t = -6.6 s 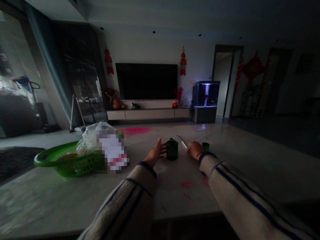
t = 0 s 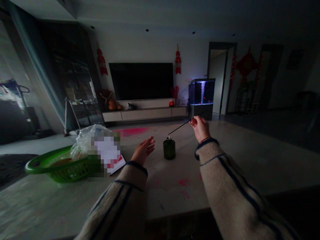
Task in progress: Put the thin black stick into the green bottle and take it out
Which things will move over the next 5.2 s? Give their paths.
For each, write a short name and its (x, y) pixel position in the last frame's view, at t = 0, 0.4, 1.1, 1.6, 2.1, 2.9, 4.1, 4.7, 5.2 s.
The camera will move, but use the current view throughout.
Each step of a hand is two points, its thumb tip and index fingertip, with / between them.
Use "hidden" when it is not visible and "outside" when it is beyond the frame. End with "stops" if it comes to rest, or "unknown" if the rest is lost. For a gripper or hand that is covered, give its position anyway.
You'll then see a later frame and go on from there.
thin black stick: (185, 124) (185, 125) (180, 124) (176, 127) (175, 128) (174, 130) (174, 127) stops
left hand: (153, 137)/(154, 138) (152, 137)/(153, 138) (153, 137)/(154, 138) (153, 137)/(154, 138) (153, 137)/(154, 139) (149, 141)/(154, 143) (152, 142)/(156, 146) stops
right hand: (194, 117)/(196, 118) (189, 119)/(191, 120) (179, 123)/(181, 124) (176, 126)/(178, 127) (173, 128)/(175, 128) (170, 155)/(170, 144) (170, 155)/(169, 146) (170, 153)/(172, 144) (170, 152)/(172, 142)

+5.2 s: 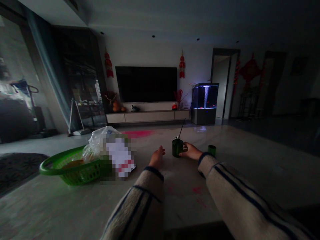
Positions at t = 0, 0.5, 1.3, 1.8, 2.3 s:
green glass bottle: (178, 148) (176, 146) (174, 143) stops
right hand: (179, 156)/(180, 146) (176, 154)/(177, 147) (174, 151)/(174, 145) (174, 149)/(175, 143) (174, 148)/(176, 142)

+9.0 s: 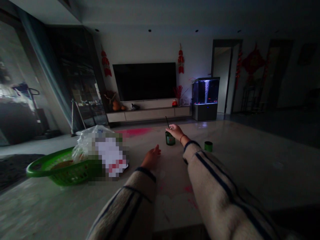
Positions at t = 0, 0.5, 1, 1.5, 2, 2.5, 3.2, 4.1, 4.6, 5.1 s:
right hand: (166, 130)/(168, 128) (167, 127)/(166, 128) (176, 122)/(176, 121) (183, 127)/(182, 131) (188, 145)/(178, 135) (181, 141)/(180, 135) (169, 128)/(170, 130) (169, 128)/(170, 128) (169, 128)/(168, 129) (170, 129)/(167, 129)

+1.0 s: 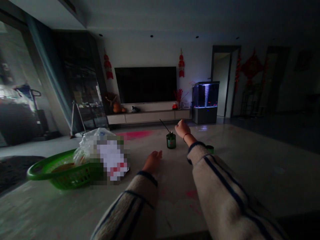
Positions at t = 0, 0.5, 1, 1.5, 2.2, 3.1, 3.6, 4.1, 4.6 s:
thin black stick: (166, 127) (166, 127) (166, 127) (166, 127) (168, 125) (169, 127) (169, 127) (169, 127) (173, 122)
right hand: (177, 126)/(177, 124) (184, 131)/(183, 134) (189, 148)/(179, 139) (182, 145)/(181, 138) (170, 131)/(171, 132) (170, 131)/(171, 131) (170, 131)/(169, 131) (171, 132)/(168, 132) (171, 131)/(169, 130)

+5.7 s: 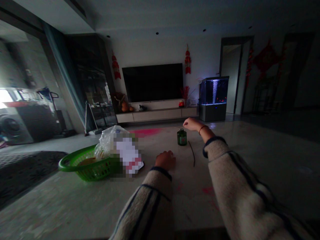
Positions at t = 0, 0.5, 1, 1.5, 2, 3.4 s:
short white stick: hidden hidden hidden hidden (180, 130) (197, 149)

